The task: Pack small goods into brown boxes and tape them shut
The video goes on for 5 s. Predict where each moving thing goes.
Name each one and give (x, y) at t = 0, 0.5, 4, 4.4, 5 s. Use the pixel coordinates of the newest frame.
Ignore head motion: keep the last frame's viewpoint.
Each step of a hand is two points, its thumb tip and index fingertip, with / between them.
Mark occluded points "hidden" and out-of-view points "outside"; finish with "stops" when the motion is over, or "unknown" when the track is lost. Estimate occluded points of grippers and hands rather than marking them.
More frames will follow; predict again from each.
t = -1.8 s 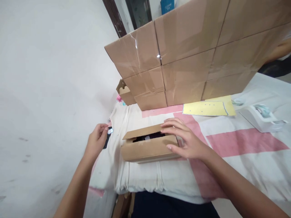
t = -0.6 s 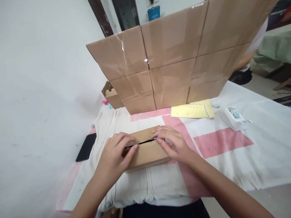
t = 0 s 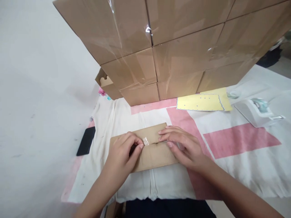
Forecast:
right hand: (168, 143)/(161, 142) (168, 143)/(161, 142) (177, 146)/(170, 146) (179, 148)/(172, 149) (184, 157)/(173, 155)

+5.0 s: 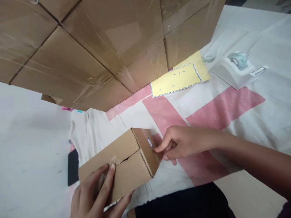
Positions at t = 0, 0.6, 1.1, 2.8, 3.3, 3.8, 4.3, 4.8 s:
brown cardboard box with taped flaps: (122, 165) (117, 167) (115, 173) outside hidden hidden hidden hidden
brown cardboard box with notched flaps: (57, 101) (57, 101) (57, 101) (57, 101) (57, 101) (55, 97) (60, 97) (9, 196)
pink and blue soft packet: (70, 110) (70, 110) (70, 110) (70, 110) (70, 110) (70, 110) (67, 105) (76, 118)
left hand: (121, 180)/(112, 167) (125, 179)/(113, 168) (127, 202)/(117, 175) unknown
right hand: (163, 159)/(154, 160) (160, 154)/(153, 146) (161, 186)/(143, 125) (234, 10)/outside (134, 136)/(135, 136) (79, 108)/(77, 93) (76, 104)/(81, 94) outside

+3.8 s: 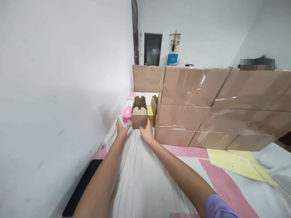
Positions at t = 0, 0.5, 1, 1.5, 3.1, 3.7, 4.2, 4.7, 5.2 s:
brown cardboard box with notched flaps: (140, 113) (138, 113) (156, 195) outside hidden hidden hidden hidden hidden
pink and blue soft packet: (127, 115) (125, 117) (140, 135) (180, 184) hidden hidden hidden hidden hidden
left hand: (127, 122)/(122, 118) (125, 116)/(123, 115) unknown
right hand: (140, 127)/(147, 118) (138, 123)/(144, 118) outside unknown

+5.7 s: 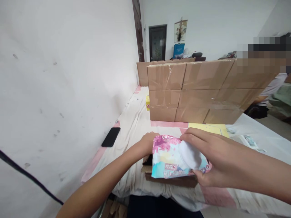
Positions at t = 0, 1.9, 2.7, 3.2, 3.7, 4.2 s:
brown cardboard box with notched flaps: (169, 176) (172, 162) (172, 154) (175, 149) stops
right hand: (196, 163)/(184, 147) (195, 164)/(197, 146) (190, 153)/(186, 148) (194, 150)/(190, 145) (221, 146)/(216, 141) (251, 139)/(254, 144)

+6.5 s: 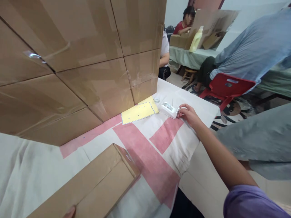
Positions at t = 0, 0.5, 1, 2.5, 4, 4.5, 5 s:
brown cardboard box with notched flaps: hidden hidden (92, 190) outside outside stops
strip of clear tape: hidden hidden (183, 119) hidden hidden outside outside
right hand: (179, 111)/(180, 107) (177, 112)/(181, 108) (182, 118)/(184, 113) (94, 192)/(93, 189) (92, 188)/(88, 190) (52, 205)/outside outside

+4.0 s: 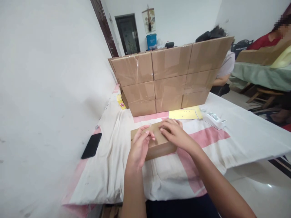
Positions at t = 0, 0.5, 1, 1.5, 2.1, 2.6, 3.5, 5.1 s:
strip of clear tape: hidden (151, 126) (152, 130) (158, 129) (158, 131) (157, 131) hidden (164, 134)
left hand: (149, 130)/(149, 127) (149, 130)/(151, 129) (149, 132)/(151, 131) (154, 135)/(157, 134) (156, 138)/(157, 134) (156, 138)/(157, 134) (156, 139)/(157, 134) (99, 126)/(94, 126)
right hand: (162, 128)/(159, 129) (154, 122)/(153, 126) (154, 126)/(155, 131) (163, 128)/(166, 131) (160, 130)/(165, 132) (160, 130)/(164, 132) (160, 132)/(163, 126) (170, 148)/(171, 126)

